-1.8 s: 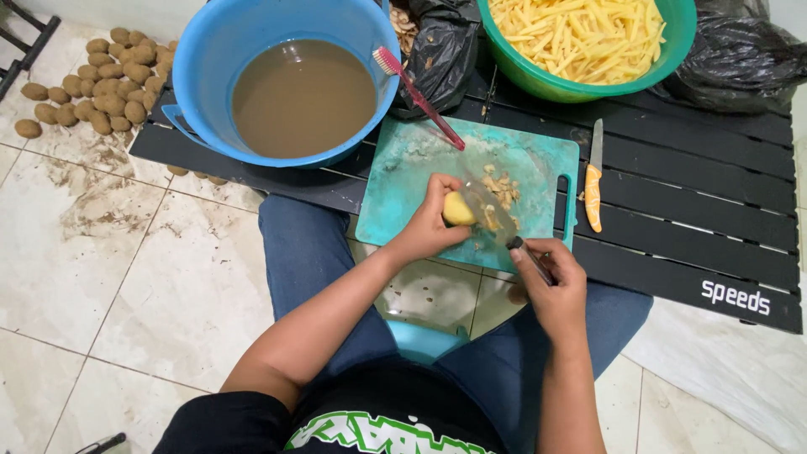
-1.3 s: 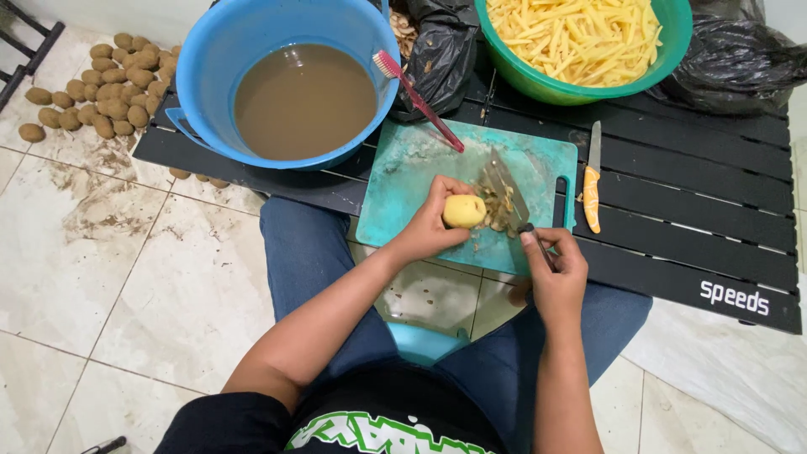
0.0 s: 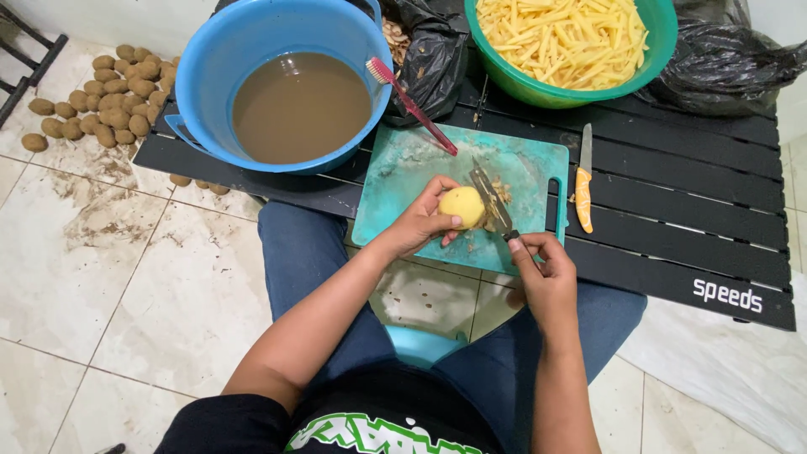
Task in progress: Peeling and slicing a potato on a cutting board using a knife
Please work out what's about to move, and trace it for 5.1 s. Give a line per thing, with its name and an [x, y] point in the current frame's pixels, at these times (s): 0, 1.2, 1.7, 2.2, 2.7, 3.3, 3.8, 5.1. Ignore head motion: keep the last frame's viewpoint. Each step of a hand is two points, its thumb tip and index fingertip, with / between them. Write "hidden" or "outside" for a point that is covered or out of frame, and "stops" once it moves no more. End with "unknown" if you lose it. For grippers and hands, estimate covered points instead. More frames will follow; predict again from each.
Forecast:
peeled yellow potato: [462, 207] [446, 202] [390, 169] [405, 174] [404, 173] [446, 194] [459, 191] [403, 152]
steel peeler knife with black handle: [498, 212] [519, 198] [455, 236] [473, 224] [491, 207] [485, 207] [518, 209] [512, 213]
pile of potato peels: [496, 204] [496, 204] [496, 204] [501, 198] [507, 194] [508, 193] [500, 185] [519, 195]
left hand: [461, 223]/[459, 193] [437, 181]/[456, 181] [383, 165]/[383, 152] [402, 170]/[398, 154] [402, 168]/[398, 153] [456, 205]/[450, 178] [468, 201]/[459, 175] [417, 157]/[401, 127]
right hand: [512, 243]/[515, 242] [530, 235]/[534, 232] [472, 272]/[473, 252] [485, 259]/[488, 246] [506, 246]/[508, 231] [497, 247]/[501, 230] [528, 261]/[535, 242] [524, 251]/[527, 238]

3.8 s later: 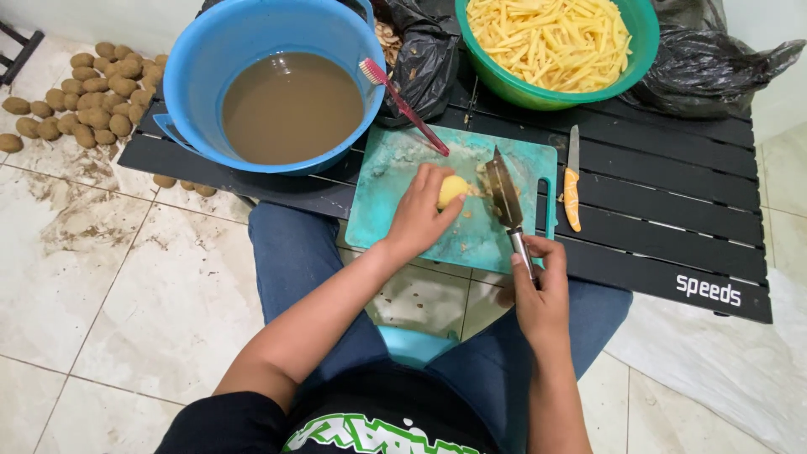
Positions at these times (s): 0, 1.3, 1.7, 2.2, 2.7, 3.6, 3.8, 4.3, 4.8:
peeled yellow potato: [451, 192] [395, 153] [396, 154] [399, 154] stops
steel peeler knife with black handle: [509, 209] [504, 213] [502, 211] [510, 205] [502, 217] [490, 247] [499, 241] [508, 270] [505, 283]
pile of potato peels: [492, 185] [510, 196] stops
left hand: [461, 201]/[452, 176] [409, 158]/[393, 128] [408, 163]/[395, 130] [410, 163]/[404, 129] [406, 161]/[401, 136] [405, 161]/[403, 136] [404, 159]/[403, 135] stops
right hand: [520, 260]/[526, 242] [516, 251]/[519, 237] [508, 247]/[514, 236] [516, 241]/[522, 226] [506, 256]/[511, 242] [502, 284]/[506, 273] [511, 277]/[515, 265] [527, 309]/[528, 297] [533, 322]/[528, 309]

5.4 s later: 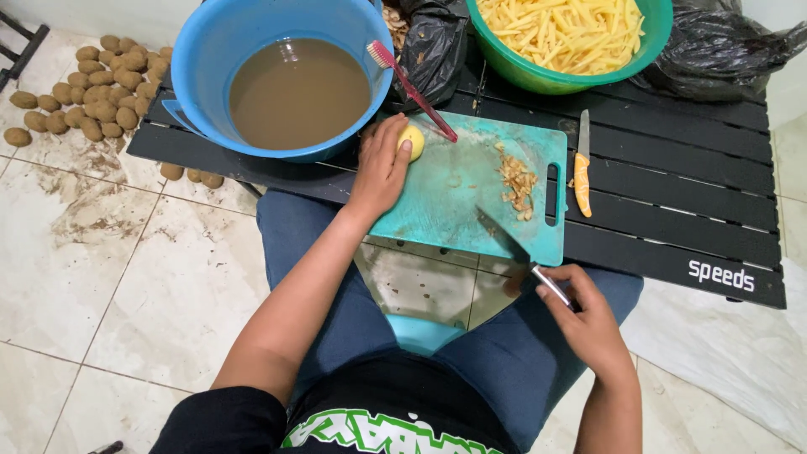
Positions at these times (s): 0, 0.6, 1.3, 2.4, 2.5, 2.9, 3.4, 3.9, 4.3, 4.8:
steel peeler knife with black handle: [517, 252] [530, 238] [498, 223] [552, 211] [551, 211] [553, 212] [561, 214] [548, 215] [554, 212] [592, 195]
left hand: [404, 143]/[408, 122] [407, 143]/[408, 120] [405, 141]/[407, 118] [530, 235]/[547, 199] [528, 234]/[544, 195] [525, 232]/[536, 188] [516, 197]/[525, 165] [526, 184]/[536, 164] [520, 180]/[529, 177] [515, 189]/[517, 162]
right hand: [541, 290]/[541, 280] [544, 275]/[549, 264] [510, 265]/[514, 250] [560, 255]/[568, 244] [559, 258]/[567, 248] [560, 258]/[568, 247] [567, 257]/[574, 247] [557, 257]/[564, 250] [564, 254]/[571, 246] [594, 237]/[603, 230]

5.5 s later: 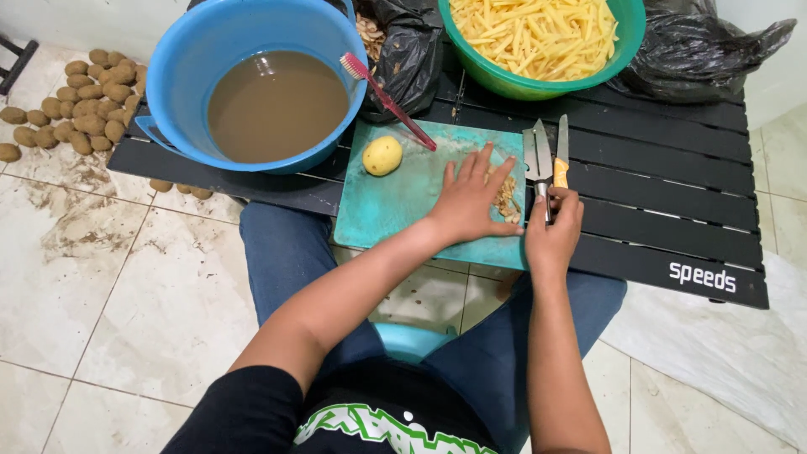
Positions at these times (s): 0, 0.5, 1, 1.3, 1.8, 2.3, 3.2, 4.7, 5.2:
pile of potato peels: [506, 197] [507, 186] [493, 147] [442, 21] hidden hidden [373, 38] stops
left hand: [520, 235]/[511, 159] [503, 193]/[510, 186] [491, 160]/[490, 151] [431, 28]/[439, 26] [378, 18]/[387, 22] [375, 2]/outside [478, 187]/[502, 168] [482, 197]/[475, 198] outside

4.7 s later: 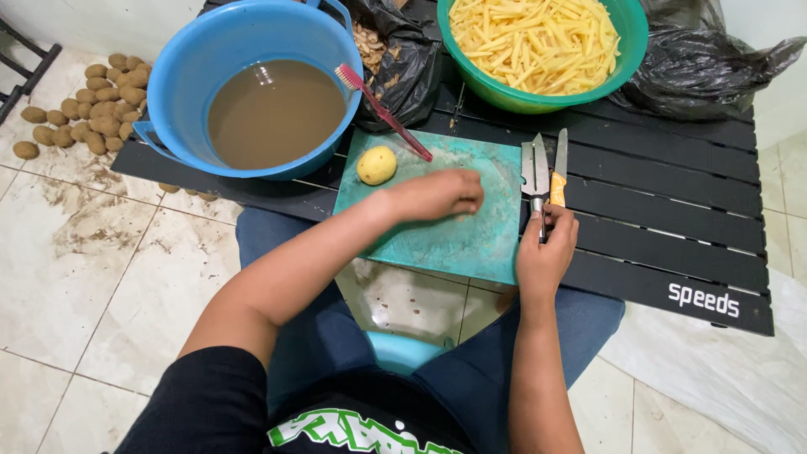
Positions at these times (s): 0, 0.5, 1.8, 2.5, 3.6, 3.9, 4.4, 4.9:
left hand: [476, 210]/[469, 211] outside unknown

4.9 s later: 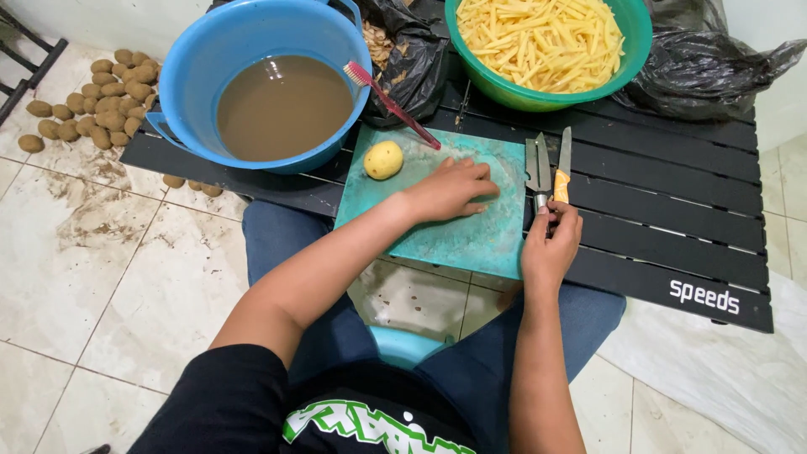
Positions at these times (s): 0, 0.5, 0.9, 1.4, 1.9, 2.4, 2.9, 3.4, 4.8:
peeled yellow potato: [382, 159] [382, 159] [382, 159] [382, 159] [382, 159] [382, 159] [382, 159] [382, 159] [452, 196]
steel peeler knife with black handle: [538, 180] [539, 180] [538, 181] [536, 179] [537, 179] [537, 179] [536, 182] [536, 179] [592, 198]
left hand: [480, 209]/[489, 197] [489, 202]/[485, 197] [476, 113]/[476, 108] [368, 31]/[373, 44] [467, 140]/[480, 132] [470, 191]/[467, 187] [470, 187]/[470, 179] [390, 33]/[392, 47] [452, 221]/[459, 176]
right hand: [547, 210]/[550, 207] [546, 211]/[550, 208] [545, 212]/[550, 209] [545, 211]/[547, 207] [544, 211]/[547, 209] [545, 211]/[549, 207] [544, 212]/[547, 208] [545, 209]/[547, 206] [577, 221]/[601, 217]

